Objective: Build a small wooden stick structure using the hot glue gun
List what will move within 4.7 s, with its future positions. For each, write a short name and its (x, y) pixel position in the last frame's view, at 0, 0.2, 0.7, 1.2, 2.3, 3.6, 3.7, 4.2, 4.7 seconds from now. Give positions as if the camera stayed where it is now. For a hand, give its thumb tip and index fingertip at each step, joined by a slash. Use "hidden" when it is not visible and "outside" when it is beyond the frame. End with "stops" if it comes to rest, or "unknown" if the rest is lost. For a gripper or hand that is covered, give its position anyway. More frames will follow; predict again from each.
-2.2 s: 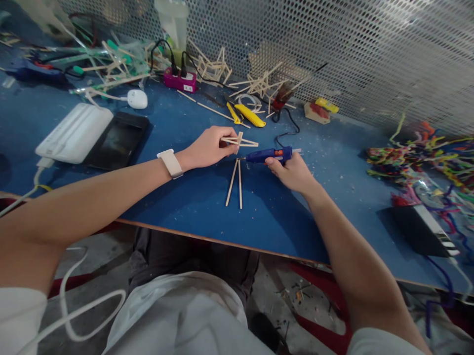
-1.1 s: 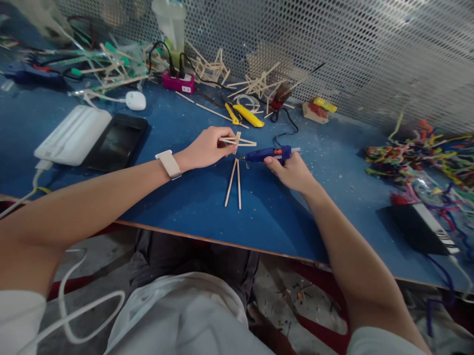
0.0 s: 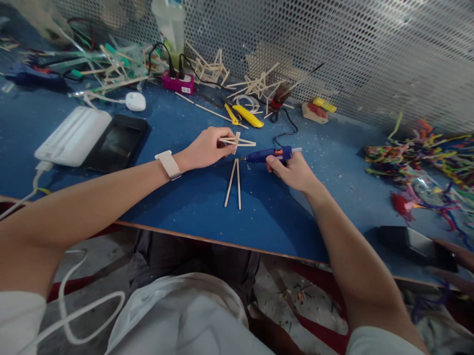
blue hot glue gun: (273, 154) (273, 155) (273, 155) (272, 156) (273, 156) (287, 144) stops
right hand: (263, 156)/(271, 170) (264, 155)/(271, 171) (263, 156)/(271, 171) (263, 157)/(268, 172) (262, 157)/(266, 171) (287, 136)/(295, 132) (303, 132)/(312, 126) (251, 162)/(250, 155) (239, 149)/(244, 149)

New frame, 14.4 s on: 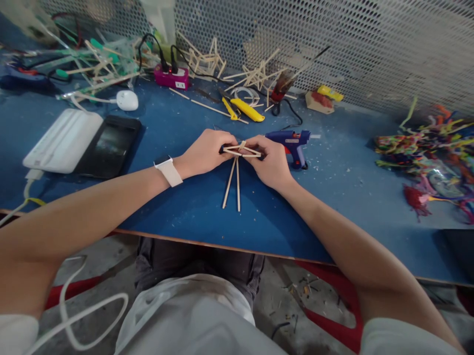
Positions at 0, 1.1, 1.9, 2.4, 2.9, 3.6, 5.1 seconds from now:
left hand: (234, 153)/(234, 153) (233, 154)/(234, 155) (234, 153)/(232, 156) (230, 153)/(233, 154) (229, 153)/(243, 140) (231, 154)/(247, 129) (226, 152)/(245, 134)

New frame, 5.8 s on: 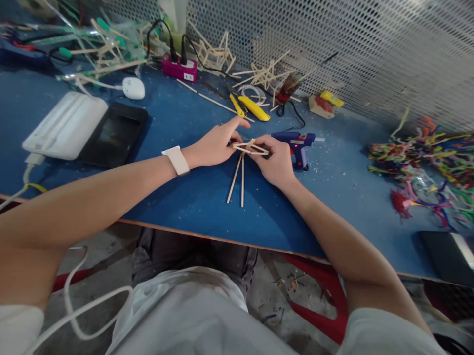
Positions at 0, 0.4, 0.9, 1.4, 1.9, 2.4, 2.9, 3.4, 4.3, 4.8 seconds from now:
left hand: (235, 147)/(250, 130) (236, 149)/(247, 130) (239, 149)/(244, 139) (233, 146)/(241, 139) (225, 131)/(231, 131) (159, 109)/(139, 115) (197, 114)/(197, 113) (233, 138)/(231, 140) (237, 147)/(249, 136) (240, 152)/(248, 143)

